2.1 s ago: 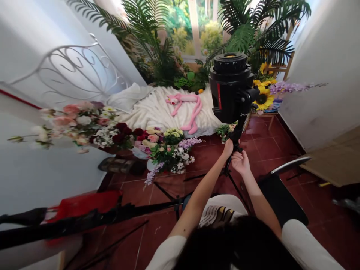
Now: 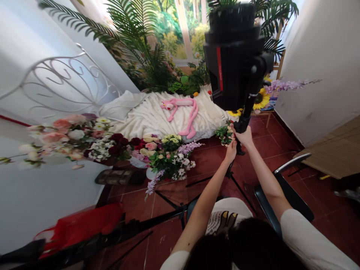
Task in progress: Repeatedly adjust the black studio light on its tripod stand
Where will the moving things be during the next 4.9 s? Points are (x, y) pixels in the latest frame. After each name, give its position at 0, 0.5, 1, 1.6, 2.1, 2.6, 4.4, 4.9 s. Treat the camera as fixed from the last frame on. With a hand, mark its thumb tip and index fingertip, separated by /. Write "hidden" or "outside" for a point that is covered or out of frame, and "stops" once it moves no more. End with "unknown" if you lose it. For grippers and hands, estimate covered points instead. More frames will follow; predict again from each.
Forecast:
black red-striped studio light on stand: (235, 66) (241, 41) (239, 42) (239, 46) (236, 47) (242, 43) stops
right hand: (230, 127)/(233, 132) (231, 115)/(235, 120) (238, 159)/(247, 155) (242, 153)/(247, 159) (244, 152)/(249, 156) (231, 157)/(232, 159) unknown

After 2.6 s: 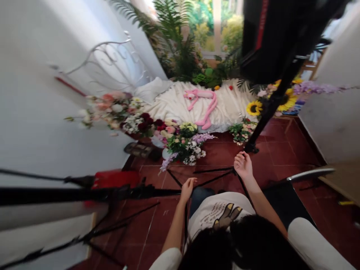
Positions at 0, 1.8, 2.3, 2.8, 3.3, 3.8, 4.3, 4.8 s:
black rounded studio light on stand: (34, 195) outside outside outside hidden outside outside outside

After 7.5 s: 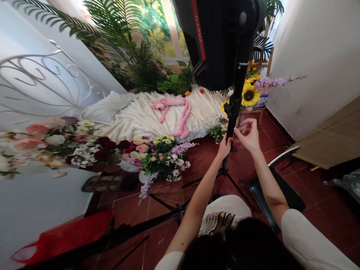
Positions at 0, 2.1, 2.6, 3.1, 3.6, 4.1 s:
black red-striped studio light on stand: (220, 43) hidden (215, 92) (214, 92) (223, 91) (223, 91)
right hand: (236, 129)/(242, 124) (233, 153)/(238, 150) (234, 146)/(238, 156) (236, 147)/(239, 154) (212, 154)/(215, 160) (144, 196)/(150, 198)

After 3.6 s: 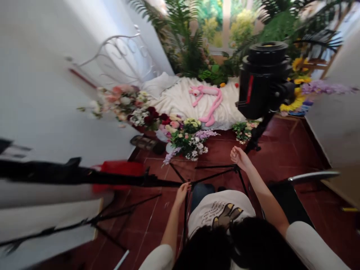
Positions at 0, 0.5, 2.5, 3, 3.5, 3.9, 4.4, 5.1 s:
black rounded studio light on stand: (34, 173) (34, 173) hidden outside hidden hidden hidden (114, 170)
left hand: (190, 180)/(190, 183) (129, 191)/(134, 182) (141, 175)/(131, 173) (143, 176)/(133, 173) (140, 177)/(141, 174) (140, 176)/(141, 174) (143, 176)/(142, 174) (225, 149)/(226, 148)
right hand: (234, 146)/(236, 152) (172, 160)/(175, 164) unknown

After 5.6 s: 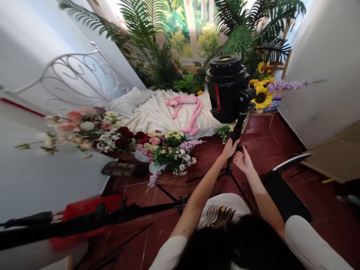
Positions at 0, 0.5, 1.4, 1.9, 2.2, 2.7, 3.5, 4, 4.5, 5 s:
black red-striped studio light on stand: (229, 92) (227, 93) (227, 92) (239, 40) (241, 37) (240, 36) (238, 37) (236, 37) (235, 39) (231, 38)
right hand: (242, 146)/(242, 154) (237, 148)/(243, 153) (228, 138)/(231, 139) (229, 115)/(234, 121) (230, 110)/(234, 114) (237, 153)/(245, 148) (240, 146)/(242, 154) (238, 147)/(237, 156) (241, 144)/(237, 156) (242, 144)/(237, 157)

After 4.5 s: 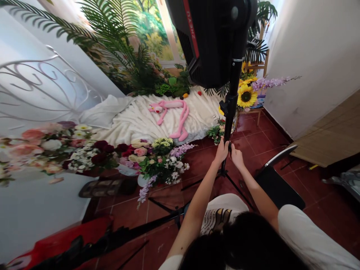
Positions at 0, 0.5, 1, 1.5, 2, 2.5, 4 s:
black red-striped studio light on stand: (214, 41) (210, 40) (215, 34) hidden hidden hidden hidden
right hand: (232, 145)/(230, 157) (233, 144)/(229, 158) (213, 149)/(214, 160) (143, 194)/(160, 193) (98, 226)/(116, 221) (105, 226)/(111, 222) outside

